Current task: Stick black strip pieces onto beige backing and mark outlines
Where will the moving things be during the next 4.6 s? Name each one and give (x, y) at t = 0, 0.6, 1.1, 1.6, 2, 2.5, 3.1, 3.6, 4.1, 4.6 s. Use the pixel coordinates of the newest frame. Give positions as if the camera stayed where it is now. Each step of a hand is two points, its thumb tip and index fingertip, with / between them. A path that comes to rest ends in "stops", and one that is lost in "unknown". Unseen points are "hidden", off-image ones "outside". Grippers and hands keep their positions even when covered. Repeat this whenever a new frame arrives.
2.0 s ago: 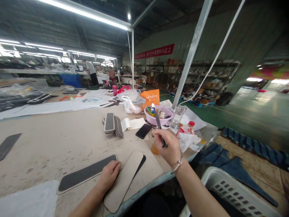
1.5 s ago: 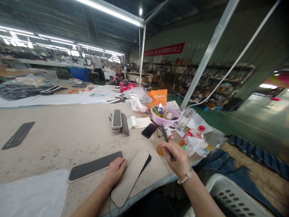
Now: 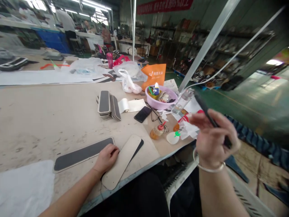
black pen: (211, 119) (177, 150) (176, 147) (173, 146) (173, 146) (173, 146) (174, 146) (174, 146) (176, 154) (172, 147)
right hand: (218, 126)/(212, 110) (184, 148)/(179, 148) (167, 143)/(166, 143) (165, 142)/(165, 143) (165, 142)/(165, 143) (165, 143)/(165, 144) (165, 143)/(165, 144) (166, 142)/(166, 144) (169, 147)/(168, 147) (163, 142)/(163, 143)

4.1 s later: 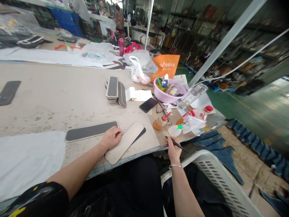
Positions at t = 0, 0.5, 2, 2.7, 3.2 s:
black pen: (177, 144) (174, 138) (178, 141) (164, 132) (163, 133)
right hand: (170, 138)/(169, 138) (165, 133)/(165, 135) (170, 136)/(169, 137) (167, 133)/(166, 125) (130, 143)/(132, 137)

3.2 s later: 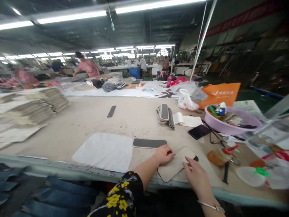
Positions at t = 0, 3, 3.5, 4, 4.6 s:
beige backing piece: (177, 164) hidden (158, 160) (156, 158) (174, 161)
black strip piece: (112, 111) (112, 110) (119, 123) (137, 154) (145, 168)
left hand: (175, 155)/(172, 154) (112, 116)/(111, 116) unknown

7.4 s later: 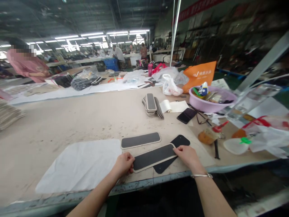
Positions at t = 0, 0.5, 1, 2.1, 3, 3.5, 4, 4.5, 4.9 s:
beige backing piece: (154, 164) (154, 161) (155, 162) (155, 162) (152, 163) (154, 162) (154, 160) (143, 141) (140, 141)
black strip piece: (154, 157) (154, 156) (155, 155) (154, 156) (152, 157) (153, 156) (155, 154) (143, 137) (140, 137)
left hand: (135, 157)/(133, 160) (136, 156)/(133, 159) (136, 157)/(133, 159) (136, 158)/(133, 159) (134, 156)/(133, 156) (136, 163)/(134, 157) (137, 152)/(134, 147) (134, 133)/(130, 126) (152, 139)/(148, 129)
right hand: (175, 147)/(177, 152) (176, 147)/(178, 152) (176, 148)/(177, 152) (176, 148)/(177, 152) (165, 154)/(171, 142) (166, 154)/(172, 142) (176, 149)/(187, 138) (174, 148)/(179, 138) (172, 148)/(177, 139)

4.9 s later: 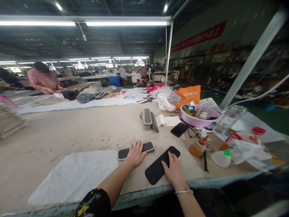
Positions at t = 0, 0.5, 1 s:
beige backing piece: (136, 154) (136, 159) (138, 164)
black strip piece: (136, 150) (135, 156) (136, 161)
left hand: (147, 153)/(144, 143) (141, 157)/(137, 146) (141, 162)/(140, 150)

